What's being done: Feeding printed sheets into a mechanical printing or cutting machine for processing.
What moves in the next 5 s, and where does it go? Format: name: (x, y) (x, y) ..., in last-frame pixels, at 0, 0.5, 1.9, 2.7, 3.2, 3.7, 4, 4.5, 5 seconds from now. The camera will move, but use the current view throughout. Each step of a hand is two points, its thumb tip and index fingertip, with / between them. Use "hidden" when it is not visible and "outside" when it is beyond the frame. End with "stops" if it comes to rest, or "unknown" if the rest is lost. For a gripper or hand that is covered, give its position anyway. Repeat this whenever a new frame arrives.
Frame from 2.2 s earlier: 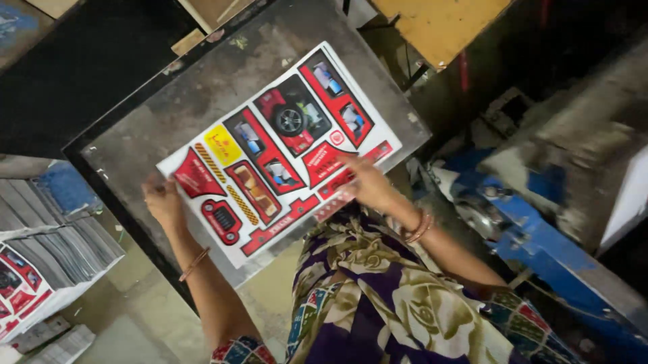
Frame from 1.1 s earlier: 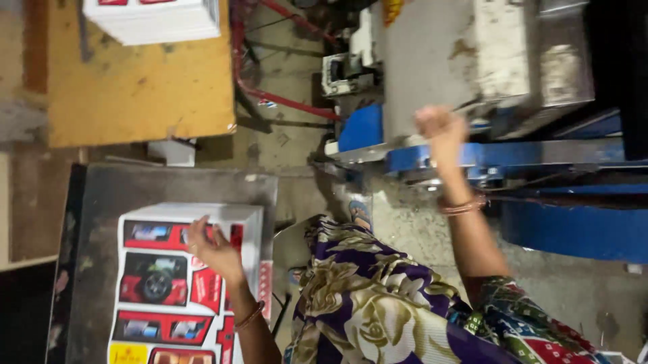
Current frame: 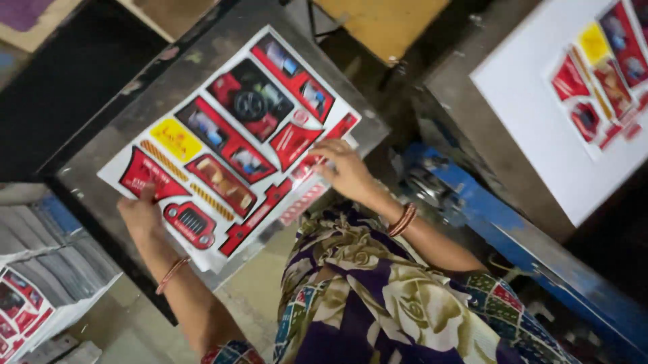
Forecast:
red car sticker sheet: (233, 150) (205, 160) (280, 165) hidden hidden hidden hidden hidden hidden
red car sticker sheet: (613, 66) hidden outside (224, 171) (225, 167) (228, 170) (228, 170) (228, 170) hidden
red car sticker sheet: hidden hidden hidden (580, 165) hidden hidden hidden (566, 151) (241, 216)
left hand: (157, 179)/(151, 177) (115, 170)/(102, 162) (449, 164)/(451, 150) (139, 198)/(132, 196) (126, 173)/(128, 170) (244, 153)/(236, 137) (374, 177)/(377, 159) (440, 179)/(440, 170) (166, 239)/(165, 241)
right hand: (315, 170)/(312, 150) (310, 173)/(308, 118) (533, 132)/(571, 128) (284, 193)/(282, 159) (310, 172)/(318, 131) (413, 204)/(415, 194) outside (469, 198)/(499, 176) (326, 231)/(322, 210)

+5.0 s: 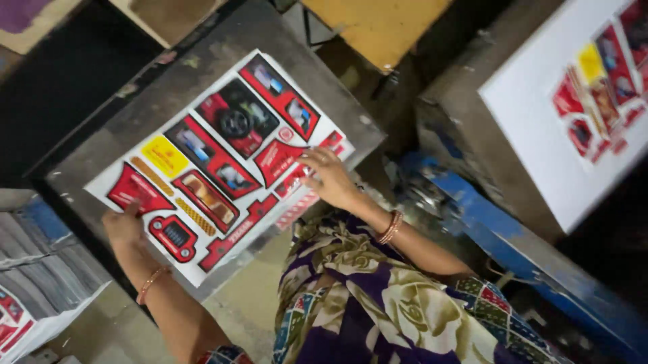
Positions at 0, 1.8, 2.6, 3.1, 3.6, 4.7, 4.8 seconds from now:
red car sticker sheet: (218, 167) (261, 163) hidden hidden hidden hidden hidden
red car sticker sheet: (610, 81) outside (225, 193) (220, 177) (235, 176) (235, 176) hidden
red car sticker sheet: hidden hidden (588, 159) hidden hidden (335, 146) (277, 165)
left hand: (140, 198)/(139, 202) (433, 179)/(435, 167) (130, 207)/(121, 206) (125, 175)/(127, 170) (267, 149)/(261, 135) (234, 169)/(229, 167) (184, 189)/(177, 181)
right hand: (306, 181)/(302, 159) (536, 146)/(570, 148) (280, 217)/(277, 181) (322, 181)/(332, 143) (438, 204)/(437, 201) (381, 182)/(386, 162) (348, 185)/(350, 164)

